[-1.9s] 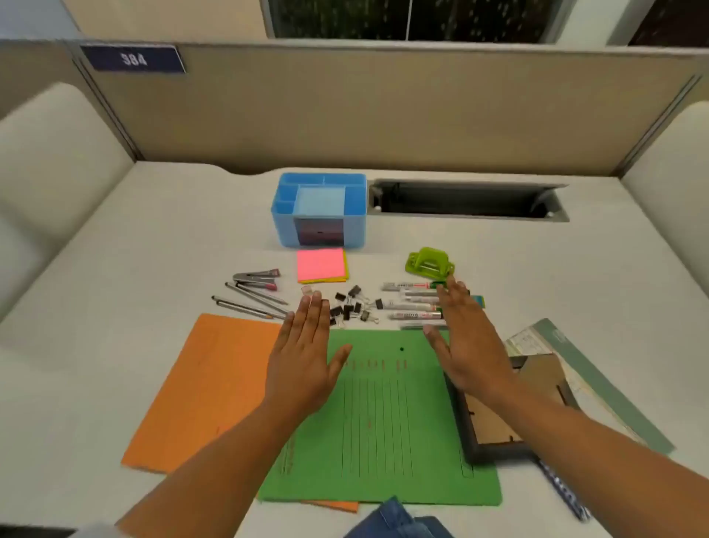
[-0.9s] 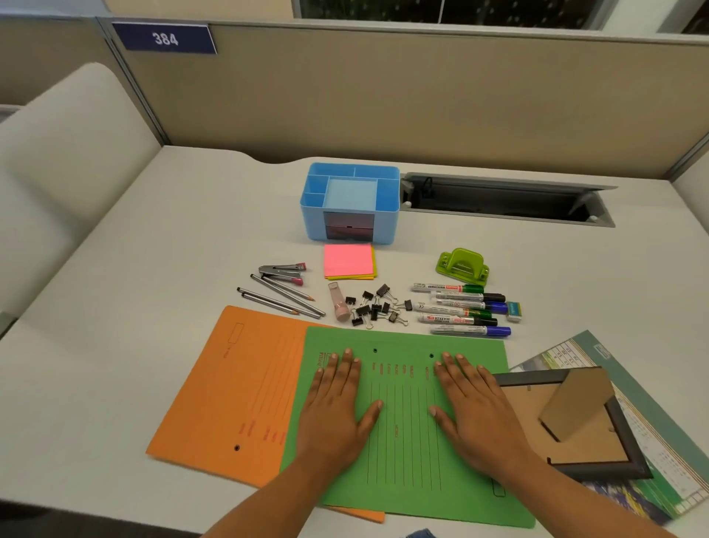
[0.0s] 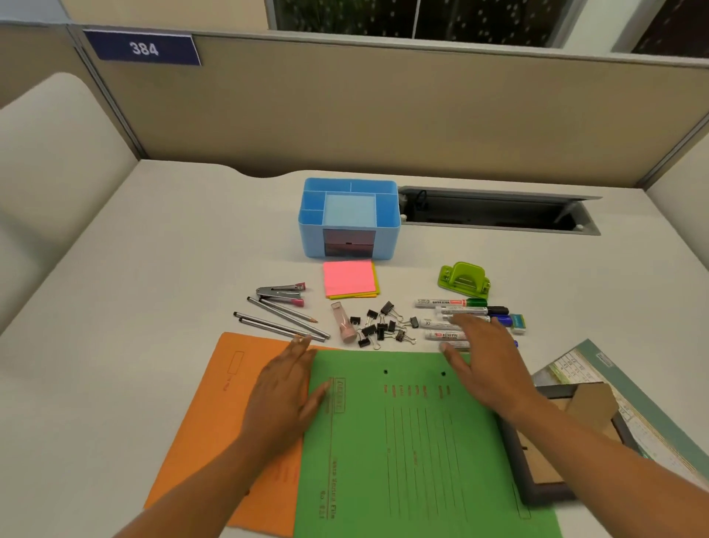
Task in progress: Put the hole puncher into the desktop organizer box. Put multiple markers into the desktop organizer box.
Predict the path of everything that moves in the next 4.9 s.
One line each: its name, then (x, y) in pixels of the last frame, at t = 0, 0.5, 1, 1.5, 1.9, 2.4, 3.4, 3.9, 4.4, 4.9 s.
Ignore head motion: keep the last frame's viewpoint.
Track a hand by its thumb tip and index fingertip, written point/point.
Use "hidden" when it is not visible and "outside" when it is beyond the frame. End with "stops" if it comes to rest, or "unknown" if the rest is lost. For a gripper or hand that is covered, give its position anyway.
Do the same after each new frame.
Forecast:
green hole puncher: (464, 280) (464, 280) (461, 279) (438, 224) (367, 202) (349, 205) stops
blue-capped marker: (456, 345) (456, 345) (456, 345) (456, 345) (456, 345) (456, 345) (456, 345) (456, 345) (456, 345) (477, 343)
left hand: (329, 382)/(315, 347) (332, 401)/(327, 374) (332, 400)/(329, 377) (323, 362)/(312, 338) (321, 348)/(304, 324) (322, 348)/(303, 324) (323, 347)/(304, 323) (322, 346)/(305, 324) (320, 347)/(307, 325) (342, 343)/(332, 319)
right hand: (442, 342)/(451, 318) (476, 267)/(473, 251) (464, 278)/(465, 267) (441, 232)/(445, 213) (369, 204)/(370, 187) (349, 206)/(350, 190) (346, 207)/(346, 188) (380, 278)/(378, 264) (433, 332)/(429, 323) (512, 346)/(498, 334)

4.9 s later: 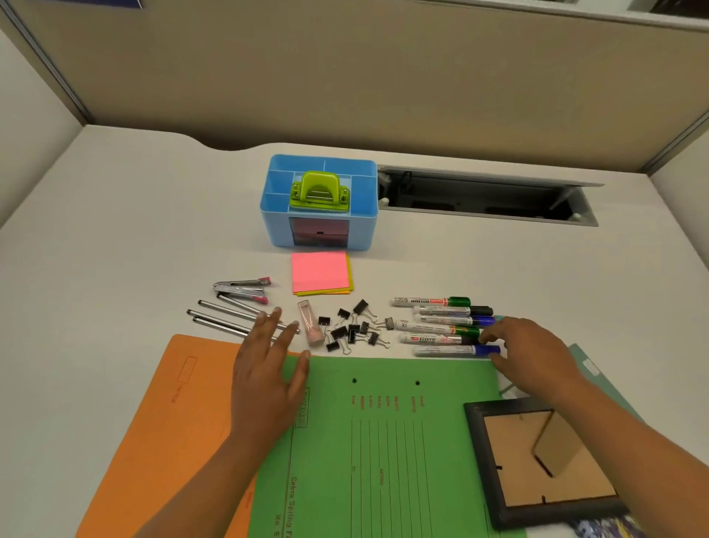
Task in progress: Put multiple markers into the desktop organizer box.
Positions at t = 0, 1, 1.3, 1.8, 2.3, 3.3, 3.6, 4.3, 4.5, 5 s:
blue-capped marker: (456, 351) (457, 300) (424, 272) (368, 167) (362, 193) (357, 206) stops
black-capped marker: (438, 339) (438, 339) (438, 339) (438, 339) (444, 330) (452, 247) (420, 204) (363, 180) (360, 187) hidden
left hand: (304, 354)/(294, 324) (457, 316)/(453, 285) (435, 283)/(429, 270) (373, 153)/(363, 150) (363, 197)/(354, 192) (448, 279)/(452, 249) (420, 224)/(426, 205) (363, 178)/(359, 175) (363, 185)/(359, 183) (374, 190)/(355, 186)
right hand: (494, 354)/(480, 340) (455, 316)/(455, 298) (432, 318)/(438, 268) (465, 350)/(457, 327) (470, 345)/(454, 328) (448, 268)/(452, 248) (437, 267)/(441, 251) (438, 317)/(439, 306) (438, 316)/(440, 305) (458, 327)/(454, 316)

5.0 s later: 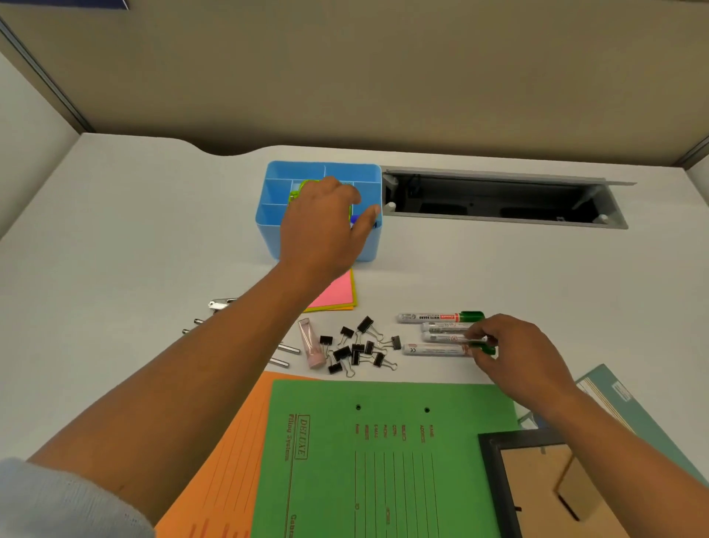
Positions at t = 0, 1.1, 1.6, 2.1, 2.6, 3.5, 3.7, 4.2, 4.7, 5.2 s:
green-capped marker: (449, 349) (447, 356) (427, 287) (366, 163) (354, 204) (365, 215) stops
blue-capped marker: (449, 337) (449, 337) (449, 337) (449, 337) (449, 337) (449, 337) (462, 341) (454, 344) (428, 313) (359, 150)
left hand: (376, 204)/(356, 198) (427, 361)/(426, 329) (433, 295)/(430, 280) (364, 151)/(354, 148) (358, 203)/(348, 190) (394, 323)/(387, 302) (393, 335)/(387, 316) (401, 339)/(398, 315) (434, 328)/(433, 307) (359, 162)/(360, 154)
right hand: (471, 349)/(467, 337) (464, 367)/(468, 358) (446, 326)/(448, 304) (447, 364)/(446, 353) (456, 362)/(448, 355) (490, 352)/(487, 332) (483, 358)/(478, 342) (461, 366)/(464, 357) (433, 330)/(438, 306) (441, 337)/(444, 326)

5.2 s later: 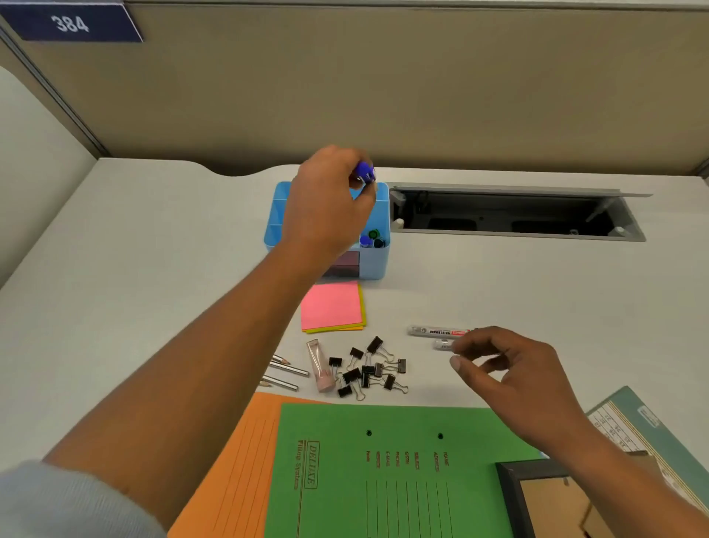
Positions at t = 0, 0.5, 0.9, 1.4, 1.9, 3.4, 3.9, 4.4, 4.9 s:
blue-capped marker: (364, 175) (371, 221) (382, 226) (372, 224) stops
black-capped marker: (445, 345) (445, 345) (445, 345) (476, 348) (465, 360) (362, 224) stops
green-capped marker: (442, 332) (442, 332) (442, 332) (442, 332) (442, 332) (442, 332) (449, 332) (459, 267) (402, 220)
left hand: (366, 183)/(366, 176) (360, 225)/(372, 210) (353, 240)/(375, 213) (380, 293)/(384, 270) (399, 326)/(400, 305) (360, 377)/(341, 350) stops
right hand: (454, 361)/(456, 350) (468, 364)/(470, 355) (483, 354)/(477, 340) (501, 359)/(496, 339) (488, 374)/(488, 365) (427, 248)/(424, 240) (475, 337)/(471, 327) (469, 270)/(471, 260) (411, 221)/(406, 204)

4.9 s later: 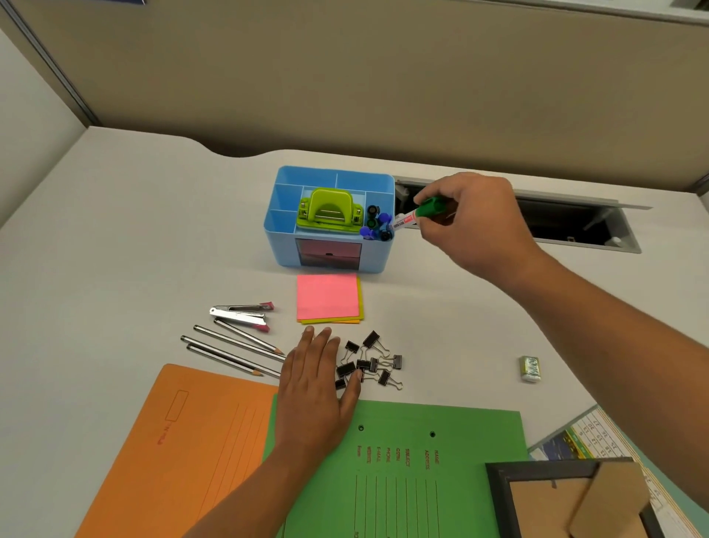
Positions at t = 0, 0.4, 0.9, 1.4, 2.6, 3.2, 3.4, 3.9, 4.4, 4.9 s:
blue-capped marker: (383, 219) (383, 219) (383, 219) (383, 219) (379, 199) (395, 199) (386, 206) stops
green-capped marker: (419, 213) (385, 229) (391, 216) (389, 222) stops
left hand: (354, 372)/(335, 343) (354, 371)/(335, 342) (355, 371)/(335, 342) (353, 371)/(336, 342) (353, 372)/(337, 342) (353, 373)/(337, 342) (354, 373)/(338, 342) (353, 372)/(336, 341) (342, 387)/(315, 349) (306, 410)/(277, 366)
right hand: (421, 216)/(417, 198) (394, 233)/(390, 199) (388, 221)/(389, 202) (349, 246)/(380, 167) (368, 204)/(374, 196) (401, 197)/(393, 195) (413, 206)/(391, 201) (422, 255)/(427, 223) (402, 408)/(419, 362) (398, 405)/(422, 361)

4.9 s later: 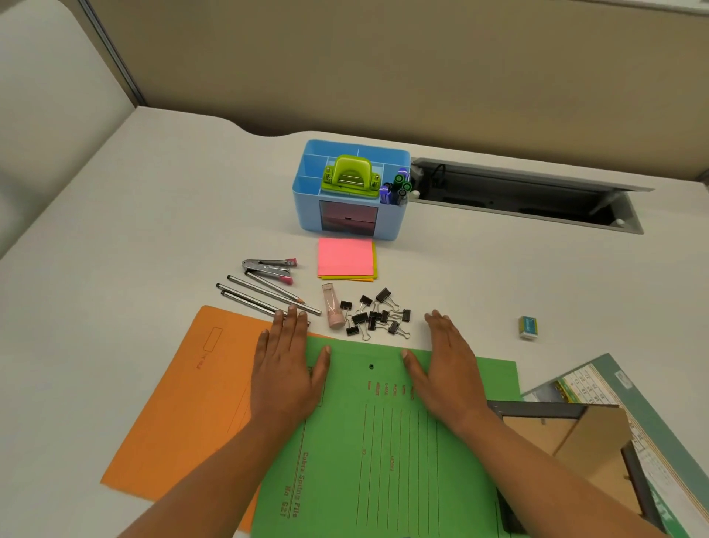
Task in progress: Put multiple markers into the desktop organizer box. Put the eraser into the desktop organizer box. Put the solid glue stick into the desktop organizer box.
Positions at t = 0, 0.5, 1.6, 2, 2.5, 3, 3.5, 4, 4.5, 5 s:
small eraser in blue-green sleeve: (528, 327) (530, 322) (331, 150) (305, 162) hidden hidden hidden hidden hidden hidden
pale pink glue stick: (333, 305) (333, 305) (333, 305) (333, 305) (333, 305) (333, 305) (329, 298) (333, 302) (312, 199) (317, 142)
left hand: (324, 345)/(300, 310) (324, 346)/(300, 310) (256, 318)/(223, 297) (257, 317)/(225, 298) stops
right hand: (406, 347)/(429, 313) (516, 325)/(521, 307) (330, 160)/(324, 150) (314, 165)/(307, 157) (315, 163)/(303, 155) (308, 174)/(305, 172) (319, 300)/(341, 284) (328, 313)/(344, 300) (317, 206)/(320, 198) (319, 129)/(319, 134)

